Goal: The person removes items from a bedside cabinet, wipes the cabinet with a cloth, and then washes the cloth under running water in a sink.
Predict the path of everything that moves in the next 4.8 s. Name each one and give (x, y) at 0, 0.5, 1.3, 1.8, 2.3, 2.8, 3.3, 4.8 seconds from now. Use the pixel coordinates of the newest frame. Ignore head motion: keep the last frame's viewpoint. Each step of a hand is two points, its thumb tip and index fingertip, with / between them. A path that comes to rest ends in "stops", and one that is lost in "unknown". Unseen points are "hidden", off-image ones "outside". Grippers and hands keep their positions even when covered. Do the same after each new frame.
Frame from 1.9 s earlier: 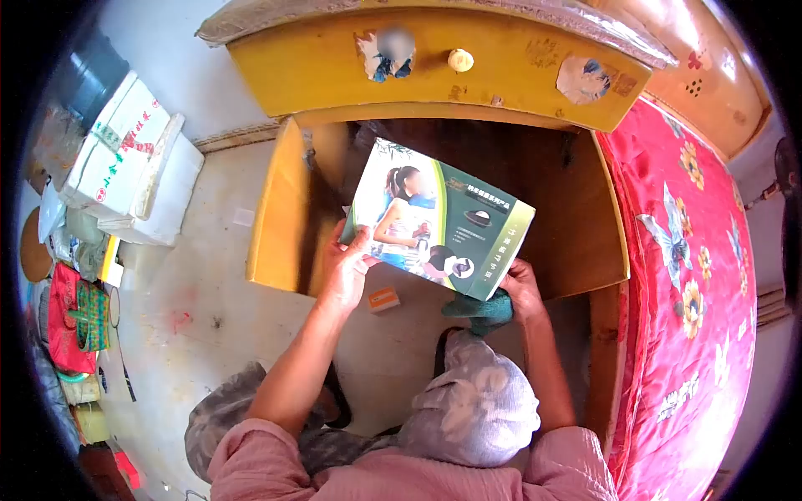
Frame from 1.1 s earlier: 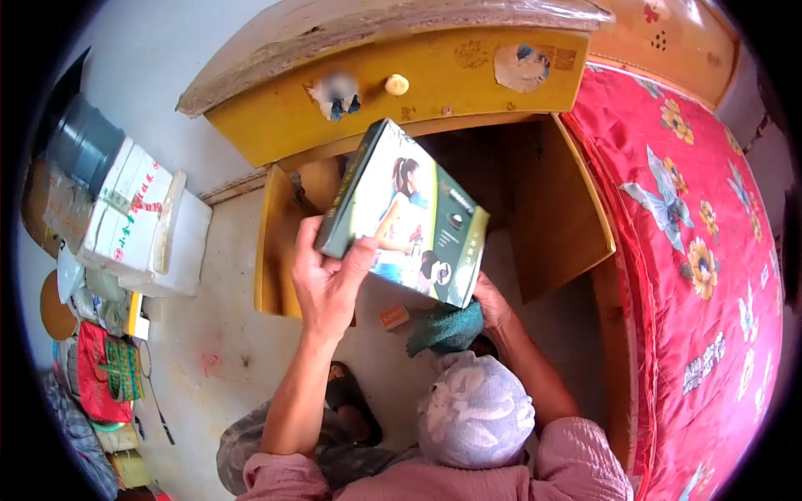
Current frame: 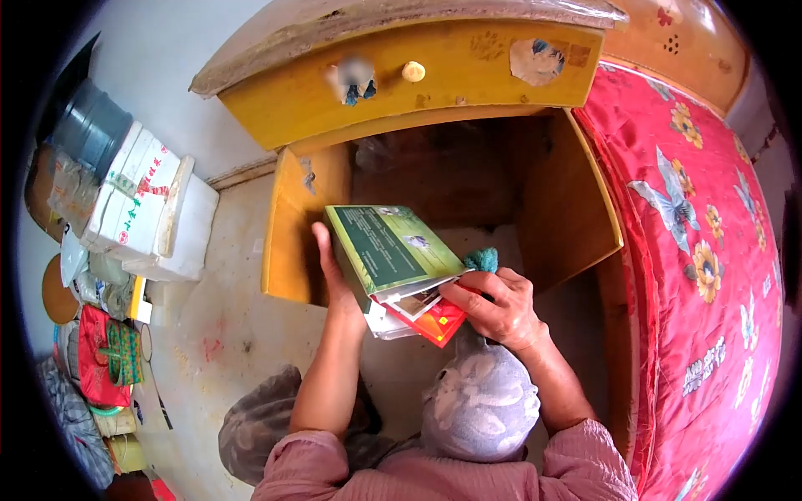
green printed cardboard box: (391, 254) (382, 238) (383, 220) (390, 225) (410, 231) (419, 275) (395, 231) (400, 229)
red plaster packet: (429, 318) (455, 313) (468, 306) (429, 299) (461, 285) (465, 325) (441, 275) hidden
teal cleaning cloth: (481, 262) (494, 273) (518, 278) (474, 317) (479, 313) (417, 219) (490, 283) (490, 228)
left hand: (317, 226)/(366, 220) (308, 206)/(338, 199) (299, 189)/(338, 175) (307, 207)/(338, 194) (395, 248)/(400, 229) (424, 284)/(431, 263) (378, 245)/(389, 230) (353, 237)/(385, 219)
right hand: (466, 307)/(449, 287) (488, 305)/(492, 298) (507, 307)/(519, 300) (472, 302)/(474, 276) (462, 267)/(484, 235) (411, 257)/(413, 214) (501, 263)/(489, 257) (492, 219)/(495, 207)

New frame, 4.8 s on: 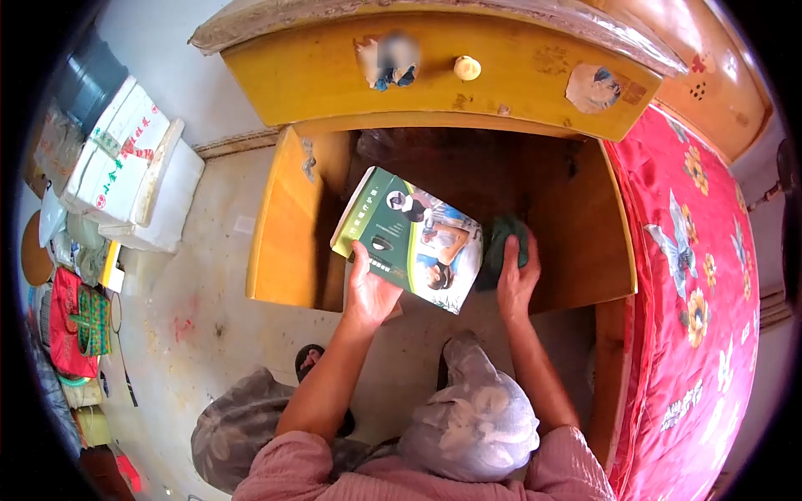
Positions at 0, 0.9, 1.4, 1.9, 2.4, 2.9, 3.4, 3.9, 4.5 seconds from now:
green printed cardboard box: (409, 238) (449, 193) (453, 180) stops
teal cleaning cloth: (501, 248) (495, 240) (389, 167) (449, 284) (446, 242) (444, 288) (450, 275) (457, 262) (435, 184)
clear plastic bag with red print: (377, 144) (377, 144) (398, 168) (424, 199) (389, 243) (398, 273) (428, 272) (157, 347) (184, 345)
left hand: (354, 241)/(390, 223) (401, 207)/(402, 218) (376, 242)/(385, 243) (419, 262)/(431, 246) (360, 298)/(363, 290) (361, 308)/(370, 296) (415, 325)/(410, 298) (182, 333)/(177, 310) (312, 375)/(311, 366)
right hand: (506, 240)/(508, 226) (483, 221)/(508, 204) (366, 151)/(374, 138) (444, 262)/(449, 246) (447, 212)/(435, 217) (446, 247)/(434, 252) (442, 310)/(438, 299) (444, 237)/(446, 235) (416, 160)/(418, 141)

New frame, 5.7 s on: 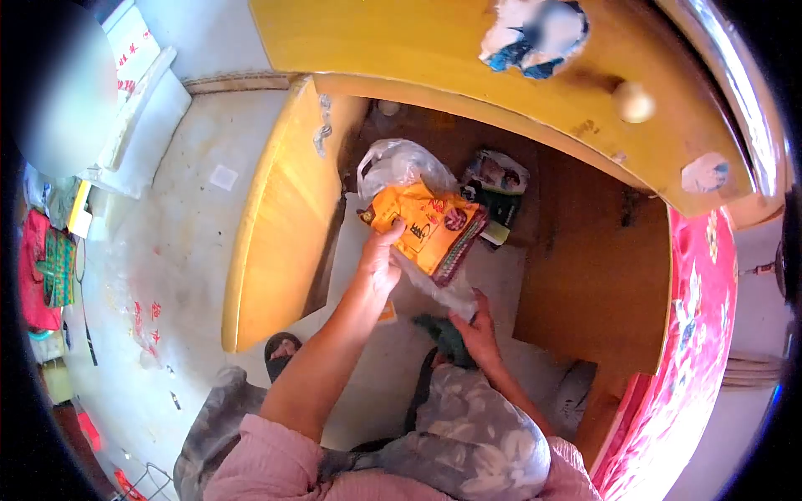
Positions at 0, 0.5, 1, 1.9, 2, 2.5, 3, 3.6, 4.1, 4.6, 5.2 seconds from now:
teal cleaning cloth: (445, 337) (457, 331) (476, 361) (497, 361) (499, 369) (495, 340) (475, 344) (515, 355) (503, 331) (499, 350) (495, 378)
yellow pouch with maroon edge: (426, 228) (463, 243) (450, 264) (440, 261) (442, 266) (406, 239) (374, 214) (438, 247) (408, 267) (417, 267) (415, 257)
translucent plastic bag with handles: (407, 182) (421, 228) (525, 314) (545, 300) (548, 307) (523, 283) (495, 289) (549, 299) (527, 271) (543, 281) (531, 312)
left hand: (401, 219)/(404, 212) (425, 290)/(425, 285) (420, 299)/(402, 269) (402, 301)/(375, 266) (444, 330)/(423, 277) (407, 298)/(407, 279) (383, 287)/(383, 257) (404, 307)/(382, 276) (444, 297)/(442, 284) (440, 304)/(444, 285) (447, 296)/(448, 274)
right hand: (449, 313)/(465, 292) (479, 286)/(461, 279) (487, 326)/(471, 298) (513, 325)/(496, 293) (515, 334)/(498, 296) (526, 292)/(516, 278) (497, 307)/(471, 310) (514, 323)/(494, 288) (524, 280)/(502, 270) (498, 305)/(478, 272) (488, 343)/(466, 305)

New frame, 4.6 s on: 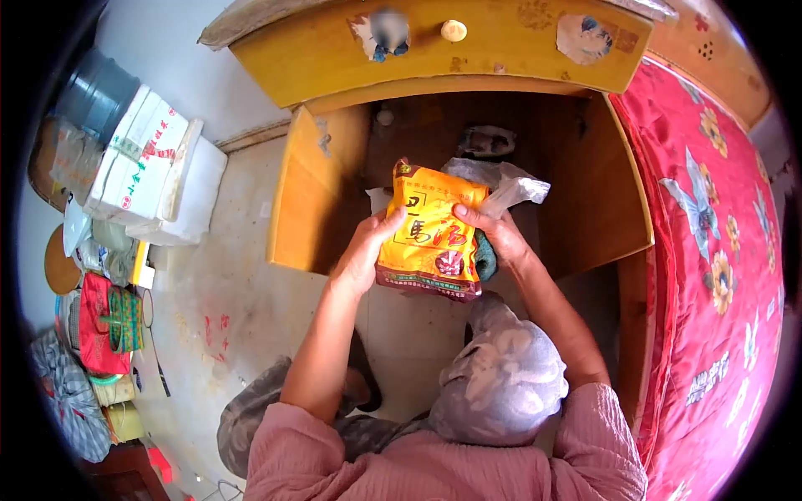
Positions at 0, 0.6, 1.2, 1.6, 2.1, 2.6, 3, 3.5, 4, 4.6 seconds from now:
teal cleaning cloth: (484, 257) (488, 284) (508, 311) (531, 324) (547, 334) (542, 347) (529, 356) (541, 356) (523, 319) (502, 318)
yellow pouch with maroon edge: (432, 232) (425, 229) (425, 221) (449, 226) (454, 237) (423, 240) (408, 241) (428, 243) (404, 225) (398, 231)
translucent plastic bag with handles: (499, 188) (498, 216) (498, 262) (517, 281) (536, 290) (532, 293) (524, 291) (533, 293) (534, 245) (514, 239)
left hand: (406, 211)/(419, 209) (405, 201)/(412, 195) (388, 182)/(397, 181) (414, 183)/(422, 178) (414, 188)/(420, 178) (370, 177)/(389, 166) (348, 189)/(375, 168) (371, 185)/(395, 175) (354, 187)/(375, 162) (378, 210)/(390, 196)
right hand: (459, 209)/(449, 198) (461, 242)/(449, 228) (488, 278)/(473, 254) (522, 286)/(499, 263) (550, 295)/(509, 272) (537, 308)/(498, 275) (521, 320)/(496, 271) (540, 320)/(506, 271) (531, 262)/(519, 238) (493, 257)/(485, 242)

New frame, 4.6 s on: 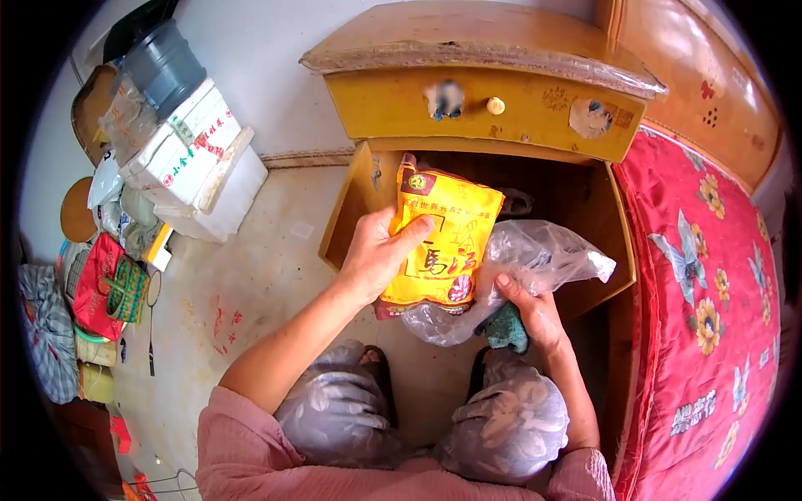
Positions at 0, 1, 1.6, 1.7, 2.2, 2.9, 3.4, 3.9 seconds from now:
teal cleaning cloth: (505, 328) (508, 312) (509, 311) (510, 312) (505, 312) (501, 323) (505, 321) (503, 305)
yellow pouch with maroon edge: (439, 240) (447, 267) (446, 270) (446, 271) (445, 262) (491, 257) (470, 273) (448, 278)
translucent plastic bag with handles: (520, 266) (542, 253) (546, 253) (548, 254) (536, 250) (560, 253) (543, 239) (530, 242)
left hand: (430, 221)/(436, 216) (439, 258)/(439, 231) (433, 262)/(435, 235) (432, 260)/(434, 236) (433, 255)/(434, 229) (456, 279)/(446, 284) (408, 245)/(411, 237) (436, 272)/(433, 246)
right hand: (503, 275)/(497, 268) (503, 261)/(488, 271) (516, 261)/(491, 254) (515, 264)/(491, 255) (510, 260)/(506, 251) (547, 256)/(517, 242) (516, 256)/(483, 252) (528, 268)/(489, 243)

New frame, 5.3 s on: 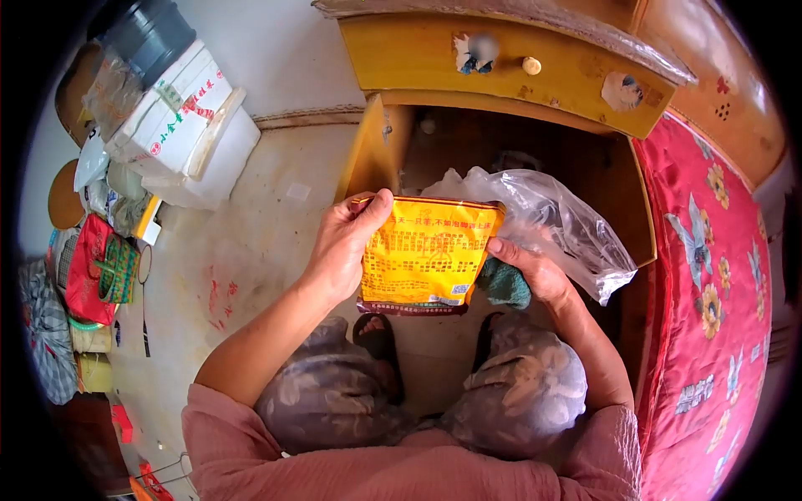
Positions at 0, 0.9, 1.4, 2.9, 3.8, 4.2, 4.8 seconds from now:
teal cleaning cloth: (504, 283) (519, 303) (536, 276) hidden (484, 223) (473, 252) (513, 272)
yellow pouch with maroon edge: (426, 254) (432, 261) (431, 303) hidden (441, 328) stops
translucent plastic bag with handles: (545, 225) (577, 199) (531, 223) hidden (464, 320) stops
small crumpled clear plastic bag: hidden hidden hidden hidden (420, 165) (412, 191) (394, 264)
small cream gourd: (427, 125) (427, 125) (427, 125) hidden (456, 185) (450, 214) (503, 225)
left hand: (384, 195)/(394, 206) (373, 201)/(387, 218) (430, 262)/(421, 277) (407, 210)/(405, 201) (428, 200)/(436, 199) (424, 213)/(437, 206) (375, 288)/(382, 285)
right hand: (493, 245)/(483, 245) (506, 245)/(487, 234) (522, 240)/(526, 237) (441, 144)/(445, 132) (474, 200)/(465, 186) (472, 241)/(460, 210) (526, 240)/(511, 223)

